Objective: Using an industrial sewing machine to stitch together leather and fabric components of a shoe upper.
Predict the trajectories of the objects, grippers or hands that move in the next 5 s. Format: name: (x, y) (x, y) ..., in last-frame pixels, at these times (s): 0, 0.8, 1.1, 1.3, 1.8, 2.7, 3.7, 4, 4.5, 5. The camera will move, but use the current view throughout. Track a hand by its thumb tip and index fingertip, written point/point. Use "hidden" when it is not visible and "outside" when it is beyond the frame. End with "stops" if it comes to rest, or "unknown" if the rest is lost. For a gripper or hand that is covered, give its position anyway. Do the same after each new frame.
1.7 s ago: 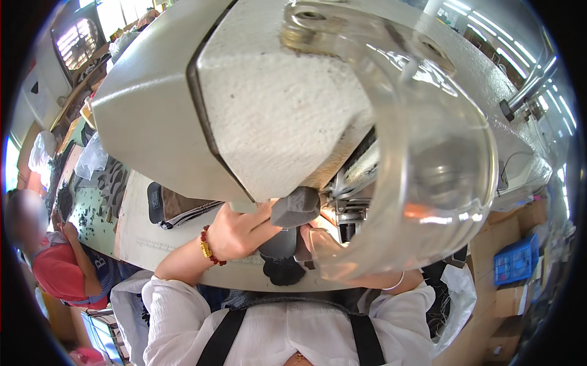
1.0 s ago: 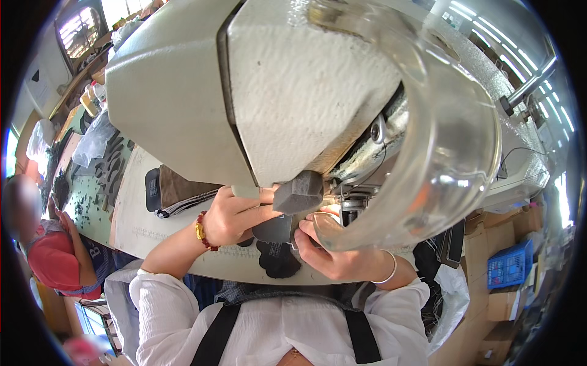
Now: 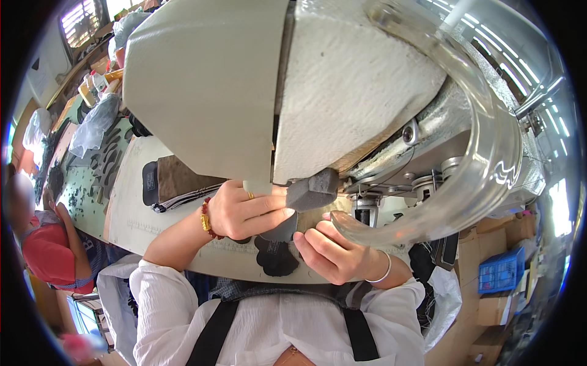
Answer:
brown shoe tongue with black label: (286, 227) (284, 228) (281, 224) hidden hidden hidden hidden hidden hidden (240, 162)
left hand: (276, 214)/(283, 209) (269, 210)/(269, 211) (269, 199)/(271, 202) (273, 192)/(276, 195) (267, 204)/(276, 198) (268, 207)/(278, 204) (268, 195)/(266, 186) (266, 198)/(263, 182) (269, 179)/(274, 163) (232, 141)/(232, 133)
right hand: (310, 241)/(303, 239) (317, 235)/(302, 228) (318, 229)/(304, 219) (314, 225)/(301, 216) (311, 212)/(299, 205) (320, 204)/(304, 200) (318, 222)/(313, 209) (314, 221)/(311, 205) (317, 211)/(318, 197) (332, 221)/(324, 207)

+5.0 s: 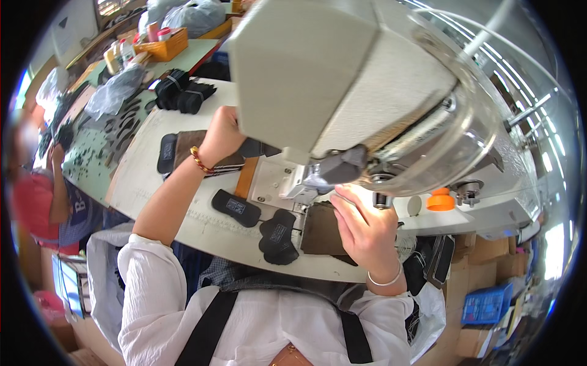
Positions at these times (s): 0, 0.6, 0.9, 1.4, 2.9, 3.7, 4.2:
brown shoe tongue with black label: (260, 148) (229, 142) (209, 125) (220, 165) (240, 188) (230, 204) (248, 195)
left hand: (256, 127)/(257, 120) (199, 145)/(204, 139) (182, 130)/(183, 127) (191, 174)/(192, 167) (220, 215)/(216, 212) (229, 223)/(227, 219) (232, 224)/(227, 221)
right hand: (340, 215)/(335, 200) (330, 250)/(328, 243) (331, 249)/(330, 241) (254, 242)/(249, 227) (238, 225)/(241, 223) (229, 212)/(232, 209) (230, 217)/(236, 216)

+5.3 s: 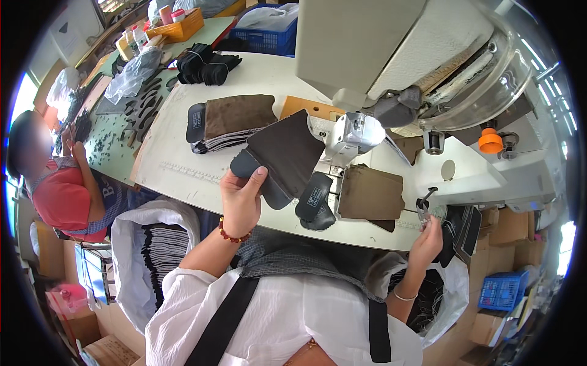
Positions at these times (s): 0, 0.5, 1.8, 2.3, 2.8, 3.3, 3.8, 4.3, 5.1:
brown shoe tongue with black label: (279, 159) (279, 162) (232, 113) stops
brown leather tongue panel: (371, 193) (371, 193) (371, 193) (371, 193) (369, 194) (367, 192) (366, 200) (379, 192) (396, 201)
metal thread snips: (425, 213) (306, 201) (414, 226) (430, 218) stops
left hand: (259, 170)/(258, 158) (257, 177)/(257, 163) (183, 130)/(197, 116) (182, 135)/(198, 123) (274, 181)/(285, 171) (263, 186)/(271, 170) (262, 180)/(271, 171) (265, 183)/(273, 170) (354, 238)/(366, 227)
right hand: (425, 223)/(427, 215) (300, 209)/(316, 192) (405, 226)/(413, 220) (411, 217)/(418, 208) (369, 207)/(376, 184) (366, 196)/(372, 172) (364, 191)/(369, 183) (372, 212)/(373, 210) (382, 220)/(384, 221)

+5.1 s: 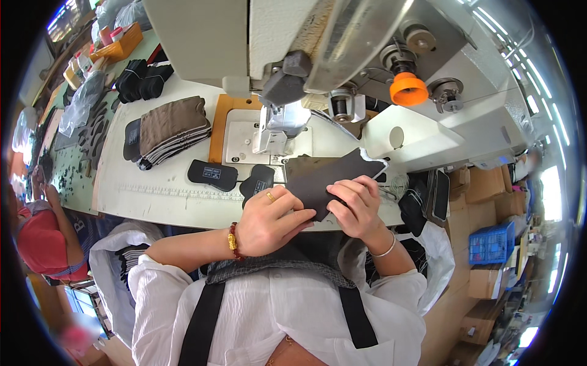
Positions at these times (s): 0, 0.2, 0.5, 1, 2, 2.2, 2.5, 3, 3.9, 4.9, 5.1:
brown leather tongue panel: (330, 181) (335, 181) (352, 178) (354, 184) (354, 181) (354, 179) (351, 183) (355, 185) (317, 171) (311, 178) (305, 175)
black printed label piece: (213, 175) (213, 175) (213, 175) (213, 175) (213, 175) (213, 175) (213, 175) (213, 175) (219, 176) (277, 167) (274, 163)
left hand: (304, 226)/(312, 213) (305, 220)/(312, 211) (316, 248)/(322, 243) (327, 205)/(332, 197) (326, 208)/(327, 203) (327, 234)/(331, 229) (302, 197)/(302, 191) (307, 194)/(309, 189) (210, 187)/(211, 176) (262, 154)/(282, 149) (264, 152)/(283, 146)
right hand: (331, 202)/(332, 202) (334, 201)/(335, 200) (354, 188)/(356, 187) (358, 194)/(360, 192) (352, 195)/(354, 194) (354, 192)/(356, 192) (358, 200)/(359, 205) (355, 204)/(358, 211) (323, 152)/(316, 144) (313, 152)/(314, 144) (318, 149)/(322, 143)

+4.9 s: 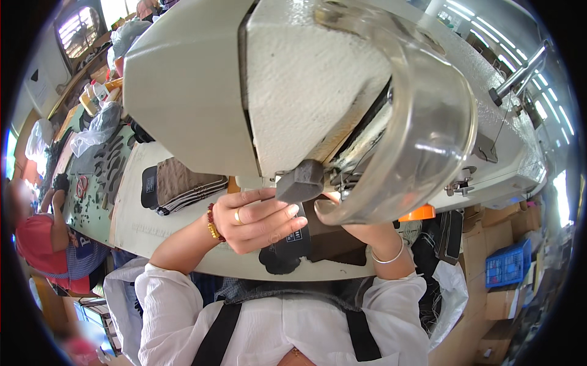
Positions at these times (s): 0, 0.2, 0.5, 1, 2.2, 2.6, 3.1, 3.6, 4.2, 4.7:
brown leather tongue panel: (326, 229) (320, 227) (314, 225) (311, 225) (314, 228) (305, 227) (297, 230) (301, 224) (305, 220) hidden
black printed label piece: (292, 238) (290, 230) (285, 228) (279, 228) (275, 226) (274, 224) (271, 225) (279, 229) (278, 229) (274, 221)
left hand: (278, 217)/(297, 215) (280, 212)/(298, 209) (274, 207)/(282, 205) (272, 211)/(265, 211) (267, 209)/(277, 201) (266, 201)/(277, 194) (266, 212)/(278, 202) (271, 209)/(277, 208) (276, 210)/(274, 212) (266, 198)/(272, 198)
right hand: (327, 208)/(329, 200) (333, 206)/(336, 201) (337, 211)/(340, 203) (329, 214)/(332, 202) (331, 217)/(333, 198) (328, 215)/(322, 190) (323, 227)/(314, 215) (319, 232)/(308, 223) (311, 241)/(300, 234) (321, 214)/(304, 208)

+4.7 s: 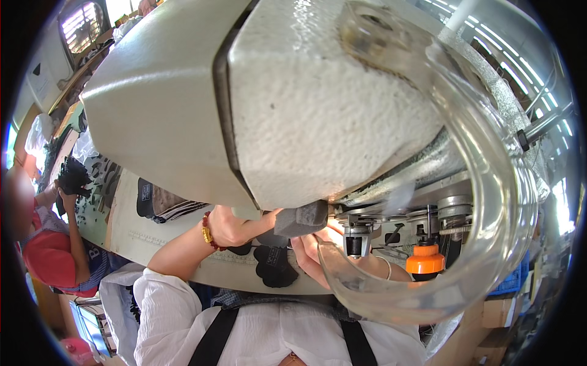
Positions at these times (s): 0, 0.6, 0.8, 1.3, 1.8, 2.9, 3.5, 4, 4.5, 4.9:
brown leather tongue panel: hidden hidden hidden hidden hidden hidden hidden (241, 163) (166, 126) (188, 175)
black printed label piece: (272, 239) hidden hidden hidden hidden hidden hidden (193, 184) (125, 167) (149, 192)
left hand: (265, 211)/(271, 212) (273, 210)/(279, 207) (272, 220)/(274, 222) (270, 225)/(280, 226) (269, 216)/(276, 217) (259, 199)/(261, 194) (248, 144)/(251, 137) (194, 171)/(202, 170) (134, 165)/(136, 152) (146, 200)/(158, 190)
right hand: (321, 231)/(303, 227) (316, 224)/(302, 218) (318, 227)/(306, 224) (318, 225)/(302, 218) (314, 207)/(297, 211) (317, 229)/(317, 203) (352, 192)/(355, 176) (329, 256)/(325, 223) (332, 250)/(333, 219) (330, 249)/(334, 221)

